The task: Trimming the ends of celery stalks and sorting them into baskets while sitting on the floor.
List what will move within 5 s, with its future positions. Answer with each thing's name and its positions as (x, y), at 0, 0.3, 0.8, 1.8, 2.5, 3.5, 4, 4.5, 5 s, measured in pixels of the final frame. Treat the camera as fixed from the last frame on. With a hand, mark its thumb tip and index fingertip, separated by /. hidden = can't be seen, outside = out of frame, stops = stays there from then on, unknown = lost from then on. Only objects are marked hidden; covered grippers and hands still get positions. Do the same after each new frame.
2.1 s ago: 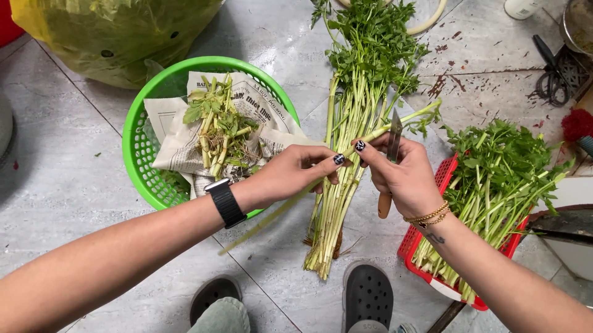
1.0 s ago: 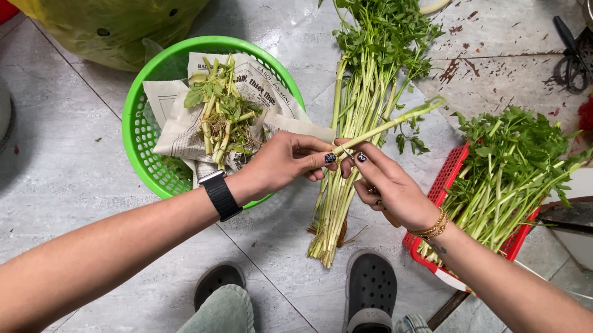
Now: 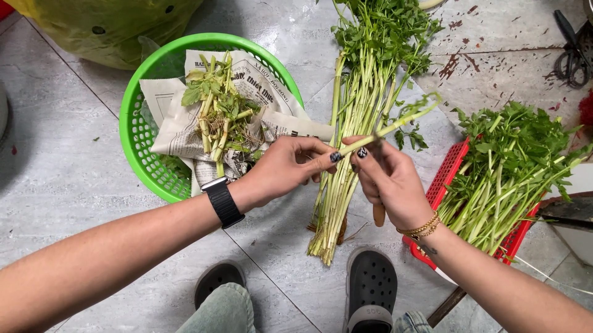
small knife with wooden handle: (378, 174) (384, 167) (388, 166) (372, 164) (382, 147) (372, 143) (375, 142) (378, 143) (381, 141)
long celery stalk: (339, 154) (342, 156) (338, 162) (331, 154) (342, 142) (335, 140) (335, 141) (341, 141) (342, 143)
left hand: (335, 157)/(336, 156) (335, 162)/(336, 164) (325, 173)/(327, 170) (307, 152)/(309, 155) (306, 146)/(302, 137) (316, 137)/(312, 142) (320, 155)/(318, 149) (298, 130)/(301, 135) (257, 127)/(226, 119)
right hand: (359, 150)/(345, 146) (357, 141)/(358, 161) (360, 141)/(363, 162) (348, 139)/(340, 157) (357, 129)/(347, 129) (344, 120)/(348, 136) (347, 118)/(351, 135) (349, 121)/(355, 136) (357, 124)/(362, 134)

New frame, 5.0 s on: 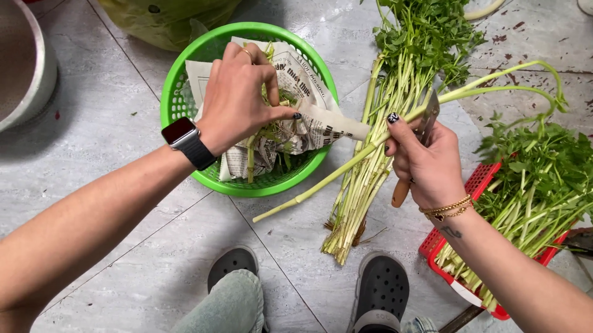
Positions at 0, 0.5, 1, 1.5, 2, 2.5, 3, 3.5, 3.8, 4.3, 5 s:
small knife with wooden handle: (420, 143) (412, 144) (407, 146) (403, 147) (388, 177) (378, 177) (377, 179) (379, 178) (387, 206) (565, 241) (534, 263)
long celery stalk: (378, 142) (372, 140) (368, 140) (368, 138) (353, 137) (352, 141) (356, 144) (353, 150) (340, 186) (534, 196) (541, 246)
leafy celery top piece: hidden hidden hidden hidden hidden hidden hidden hidden (431, 116) (389, 115) (351, 127)
left hand: (294, 117)/(267, 106) (304, 116)/(301, 116) (343, 136)/(330, 138) (322, 141)/(329, 133) (335, 160)/(343, 150) (332, 162)/(343, 153) (334, 165)/(343, 156) (340, 165)/(347, 156) (364, 138)/(364, 129) (369, 130)/(368, 104) (361, 111)/(354, 108)
right hand: (397, 124)/(400, 134) (387, 117)/(394, 132) (382, 120)/(387, 135) (377, 122)/(382, 137) (392, 135)/(360, 143) (375, 151)/(357, 146) (372, 152)/(355, 151) (376, 148)/(358, 145) (357, 197)/(348, 188) (531, 207)/(529, 207) (515, 254)/(512, 261)

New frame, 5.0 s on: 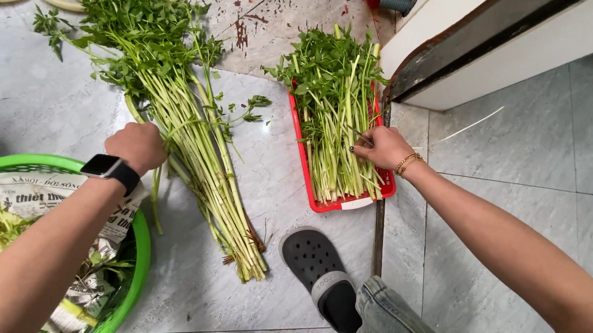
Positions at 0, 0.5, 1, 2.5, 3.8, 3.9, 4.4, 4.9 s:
small knife with wooden handle: (371, 145) (334, 153) (337, 137) (369, 143) (244, 133) (240, 137) (254, 136) (266, 135)
leafy celery top piece: (159, 171) (225, 148) (284, 131) hidden hidden hidden hidden hidden
long celery stalk: (222, 153) (222, 153) (222, 153) (222, 153) (210, 147) (210, 145) (231, 150) (247, 153)
left hand: (154, 149)/(146, 152) (226, 130)/(219, 130) (253, 104)/(259, 120) (236, 143)/(233, 143) (168, 251)/(176, 243) (186, 254)/(191, 244) (221, 241)/(223, 236) (257, 175)/(250, 172)
right hand: (356, 150)/(360, 155) (298, 161)/(290, 149) (298, 147)/(289, 138) (354, 158)/(353, 137) (211, 144)/(222, 142) (209, 145)/(220, 143) (234, 144)/(245, 148) (245, 141)/(258, 147)

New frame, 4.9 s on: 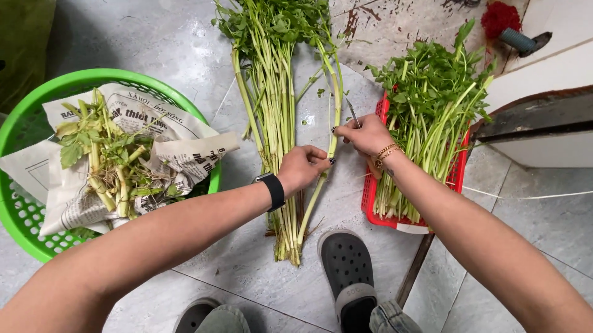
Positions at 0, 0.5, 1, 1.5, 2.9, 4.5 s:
small knife with wooden handle: (360, 132) (364, 138) (360, 140) (362, 138) (360, 138) (482, 176)
thin celery sprig: (329, 116) (323, 131) (319, 130) (307, 135) (317, 142) (453, 130)
left hand: (331, 165)/(324, 160) (326, 162)/(321, 162) (318, 172)/(315, 169) (314, 178)/(311, 175) (298, 195)/(301, 191) unknown
right hand: (338, 131)/(347, 140) (341, 136)/(348, 141) (336, 138)/(346, 143) (337, 137)/(348, 137) (327, 129)/(325, 129) (451, 160)/(435, 149)

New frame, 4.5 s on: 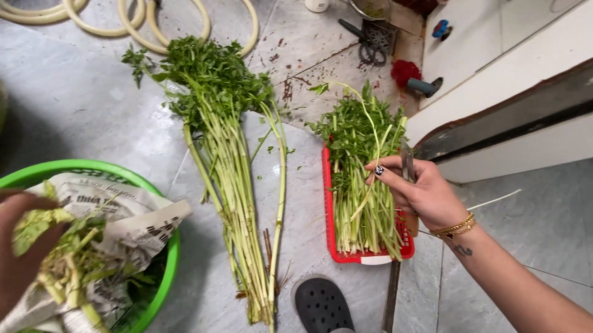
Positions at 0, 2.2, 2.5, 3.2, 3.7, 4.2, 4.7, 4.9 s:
small knife with wooden handle: (409, 185) (406, 198) (409, 173) (302, 169) (317, 153) (265, 191) (259, 206) (246, 206)
long celery stalk: (282, 194) (282, 194) (282, 194) (280, 177) (278, 168) (203, 218) (171, 236) (142, 243)
thin celery sprig: (378, 153) (389, 173) hidden hidden hidden hidden hidden hidden
right hand: (383, 176)/(369, 170) (392, 203)/(397, 202) (392, 178)/(398, 180) (282, 169)/(286, 169) (287, 159)/(292, 158) (224, 204)/(236, 198) (216, 219)/(221, 211) (203, 219)/(208, 214)

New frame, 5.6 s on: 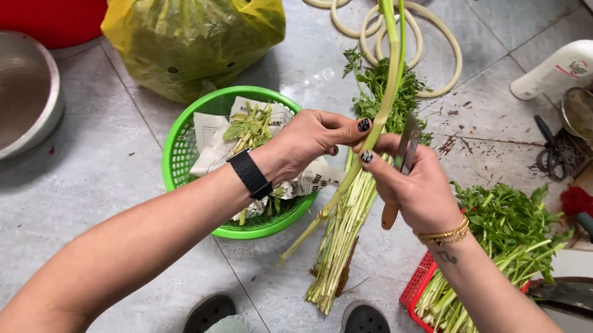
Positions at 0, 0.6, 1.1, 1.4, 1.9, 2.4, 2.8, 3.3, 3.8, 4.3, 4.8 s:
small knife with wooden handle: (400, 169) (367, 122) (375, 118) (372, 120) (372, 120) (375, 119) (379, 118) (371, 123) (368, 125) stops
long celery stalk: (368, 146) (321, 118) (323, 122) (321, 122) (322, 123) (324, 122) (326, 123) (320, 123) (318, 127) (318, 128) (315, 123)
left hand: (364, 124)/(361, 132) (314, 139)/(313, 131) (276, 148)/(279, 144) (291, 147)/(292, 140) (270, 130)/(270, 136) (262, 143)/(248, 137) (260, 134)/(265, 116) (300, 147)/(294, 142) (284, 141)/(286, 142) (272, 139)/(268, 141) (294, 148)/(287, 138)
right hand: (369, 159)/(364, 151) (338, 100)/(341, 99) (352, 91)/(359, 93) (350, 90)/(358, 95) (348, 91)/(357, 96) (352, 91)/(361, 96) (361, 94)/(368, 98) (349, 95)/(359, 103) (341, 104)/(353, 109) (343, 103)/(354, 108) (342, 97)/(353, 104)

